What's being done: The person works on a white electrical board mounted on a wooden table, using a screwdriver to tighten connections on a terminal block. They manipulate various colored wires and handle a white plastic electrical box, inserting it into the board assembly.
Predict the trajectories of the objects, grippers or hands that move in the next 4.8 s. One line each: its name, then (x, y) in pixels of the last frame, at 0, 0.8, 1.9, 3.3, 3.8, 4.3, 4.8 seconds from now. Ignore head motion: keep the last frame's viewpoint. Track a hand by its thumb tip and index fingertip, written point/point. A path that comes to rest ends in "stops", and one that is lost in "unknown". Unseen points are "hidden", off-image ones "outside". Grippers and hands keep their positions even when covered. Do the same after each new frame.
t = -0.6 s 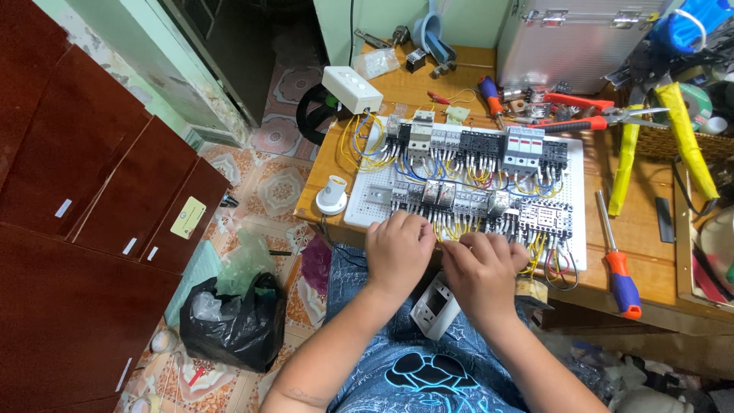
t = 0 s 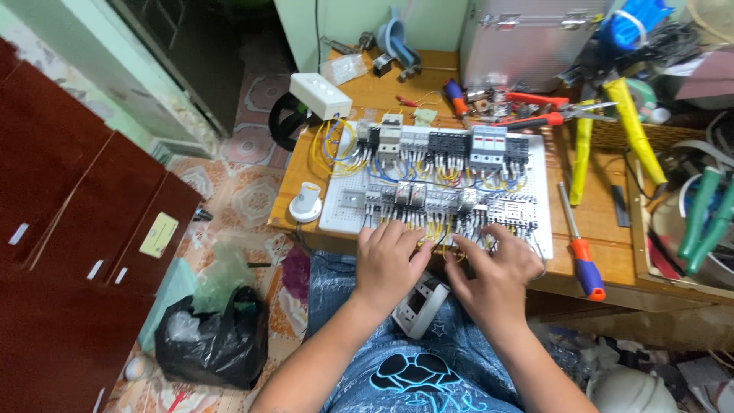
left hand: (430, 242)/(422, 236) (458, 251)/(456, 253) (462, 256)/(458, 258) (358, 167)/(351, 164) (357, 166)/(354, 169) (362, 164)/(356, 169) (367, 166)/(367, 163)
right hand: (449, 252)/(456, 241) (480, 241)/(483, 238) (491, 251)/(499, 249) (482, 236)/(489, 227) stops

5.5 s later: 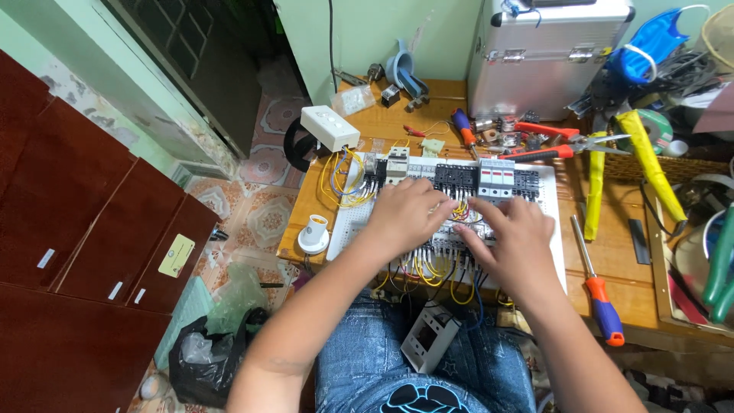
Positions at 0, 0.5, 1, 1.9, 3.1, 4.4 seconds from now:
white plastic socket box: (430, 336) (430, 336) (430, 336) (430, 336) (438, 333) (353, 239)
left hand: (452, 201)/(444, 202) (456, 210)/(452, 209) (457, 213)/(451, 208) (458, 215)/(452, 210) (442, 373)/(423, 322) (333, 232)/(346, 212)
right hand: (462, 226)/(471, 206) (457, 225)/(465, 215) (458, 240)/(490, 217) (485, 252)/(517, 225) (497, 380)/(494, 369) (417, 280)/(419, 235)

